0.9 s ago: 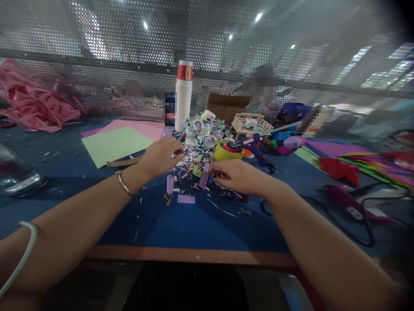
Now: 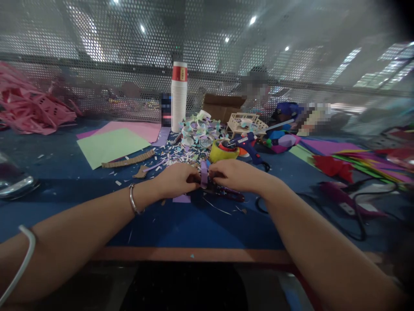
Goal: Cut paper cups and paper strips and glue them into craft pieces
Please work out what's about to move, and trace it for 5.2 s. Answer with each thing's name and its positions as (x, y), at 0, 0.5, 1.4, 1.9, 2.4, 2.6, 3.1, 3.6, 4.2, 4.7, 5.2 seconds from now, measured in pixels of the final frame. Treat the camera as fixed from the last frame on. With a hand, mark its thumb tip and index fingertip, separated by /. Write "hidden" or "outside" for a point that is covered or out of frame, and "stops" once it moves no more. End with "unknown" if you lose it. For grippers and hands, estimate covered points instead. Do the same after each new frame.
long purple paper strip: (204, 173) (204, 170) (201, 165) (194, 167) (177, 151) (177, 152) (184, 167) (188, 159) (195, 160) (204, 176) (192, 173)
dark red-handled scissors: (228, 194) (228, 194) (228, 194) (228, 194) (228, 194) (225, 193) (210, 181) (199, 173) (210, 168) hidden hidden
left hand: (196, 185)/(201, 184) (189, 170)/(193, 170) (175, 157)/(174, 159) (195, 162)/(194, 157) (174, 136)/(178, 136) (175, 142)/(179, 138) (190, 152)/(190, 158) (188, 144)/(190, 149) (190, 145)/(191, 152) (203, 158)/(202, 170) (200, 156)/(202, 159)
right hand: (214, 178)/(212, 180) (206, 179)/(213, 178) (207, 172)/(212, 175) (198, 168)/(203, 173) (210, 185)/(219, 187) (216, 194)/(224, 193) (214, 177)/(218, 177) (197, 167)/(203, 167) (203, 146)/(208, 158) (200, 149)/(212, 166) (202, 148)/(209, 163)

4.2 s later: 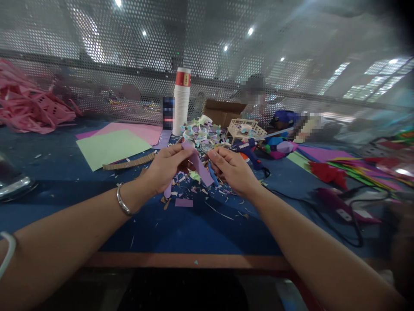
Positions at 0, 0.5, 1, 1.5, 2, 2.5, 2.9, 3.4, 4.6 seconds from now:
long purple paper strip: (199, 165) (209, 181) (197, 177) (192, 178) (182, 174) (185, 167) (190, 167) (181, 172) (201, 170)
left hand: (195, 150)/(196, 156) (208, 163)/(207, 175) (205, 161)/(206, 164) (205, 163)/(203, 166) (203, 163)/(199, 165) (200, 167)/(192, 173) (197, 172)/(195, 176) (200, 164)/(197, 170) (200, 174)/(202, 175)
right hand: (209, 152)/(212, 163) (206, 155)/(217, 171) (207, 153)/(213, 168) (208, 155)/(211, 170) (209, 155)/(212, 170) (207, 159)/(215, 173) (206, 161)/(216, 174) (210, 155)/(215, 169) (202, 165)/(207, 168)

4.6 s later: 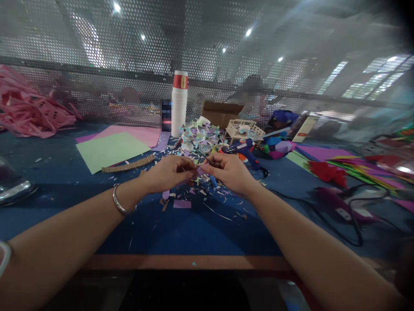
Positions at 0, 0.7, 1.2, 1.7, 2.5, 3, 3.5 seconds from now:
long purple paper strip: (198, 171) (196, 161) (196, 163) (191, 154) (197, 158) (197, 158) (188, 153)
left hand: (197, 175)/(199, 176) (192, 163)/(191, 164) (192, 164)/(191, 166) (188, 158)/(188, 156) (188, 160)/(196, 161) (188, 160)/(197, 163) (185, 156)/(194, 151)
right hand: (199, 166)/(204, 169) (203, 162)/(210, 173) (201, 164)/(211, 176) (206, 156)/(214, 170) (205, 156)/(212, 175) (206, 154)/(214, 174) (207, 153)/(215, 170)

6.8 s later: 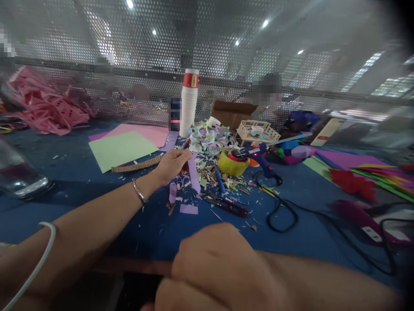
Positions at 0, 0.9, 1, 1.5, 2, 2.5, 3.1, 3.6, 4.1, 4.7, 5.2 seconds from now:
long purple paper strip: (193, 174) (191, 188) (192, 187) (191, 188) (193, 194) (188, 186) stops
dark red-handled scissors: (225, 205) (213, 199) (213, 199) (216, 198) (227, 199) (227, 199) (227, 199) (227, 199) (227, 199) (227, 199) hidden
blue pen: (219, 180) (219, 180) (219, 180) (219, 180) (219, 180) (219, 179) (219, 180) (221, 169) (210, 179) (230, 169) (217, 179)
left hand: (192, 155)/(189, 166) (192, 184)/(192, 180) (193, 183)/(194, 178) (189, 184)/(194, 174) (193, 189)/(193, 178) (187, 173)/(188, 175) (180, 176)/(182, 177) (191, 184)/(195, 185) (189, 166)/(197, 161) (190, 187)/(193, 190) (192, 211)/(193, 209)
right hand: (167, 310)/(174, 301) (217, 202)/(222, 203) (217, 203)/(224, 205) (220, 201)/(226, 203) (224, 185)/(229, 188) (222, 185)/(230, 188) (224, 185)/(230, 187) (223, 172)/(231, 175) (213, 176)/(214, 174) (221, 161)/(220, 161) (209, 170)/(206, 169)

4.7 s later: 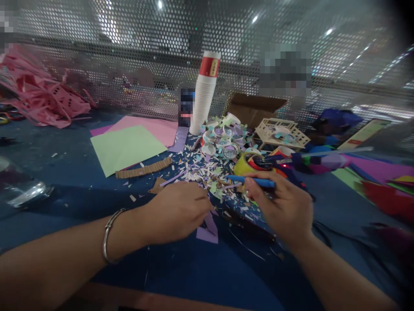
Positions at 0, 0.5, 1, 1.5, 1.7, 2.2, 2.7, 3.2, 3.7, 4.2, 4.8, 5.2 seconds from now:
blue pen: (251, 181) (233, 189) (219, 193) (217, 193) (216, 192) (216, 192) (217, 192) (218, 191) (220, 187) (215, 189) stops
left hand: (208, 209)/(210, 210) (207, 233)/(208, 229) (208, 235)/(209, 228) (207, 237)/(210, 224) (208, 237)/(208, 228) stops
right hand: (249, 179)/(246, 176) (232, 188)/(227, 185) (220, 194)/(213, 191) (218, 195)/(212, 190) (217, 195)/(212, 190) (217, 195)/(211, 190) (218, 195)/(212, 190) (219, 191)/(214, 190) (218, 187)/(215, 187) (215, 188)/(211, 188) (219, 188)/(215, 187) (217, 189)/(213, 190)

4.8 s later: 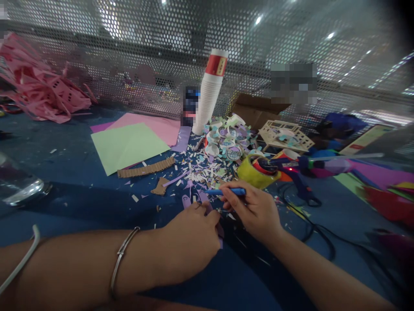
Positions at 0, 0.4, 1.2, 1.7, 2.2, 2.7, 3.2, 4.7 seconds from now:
blue pen: (226, 192) (223, 193) (222, 193) (221, 194) (221, 195) (230, 191) (248, 185) (243, 202)
left hand: (212, 238)/(210, 233) (212, 238)/(211, 233) (212, 237)/(212, 232) (213, 239)/(211, 233) (212, 240)/(211, 232) (208, 241)/(205, 239) (211, 201)/(208, 200) (218, 210)/(216, 175)
right hand: (225, 190)/(221, 189) (223, 192)/(218, 192) (223, 192)/(219, 192) (222, 193)/(217, 193) (221, 194)/(217, 194) (228, 192)/(223, 188) (246, 188)/(241, 182) (241, 193)/(243, 193)

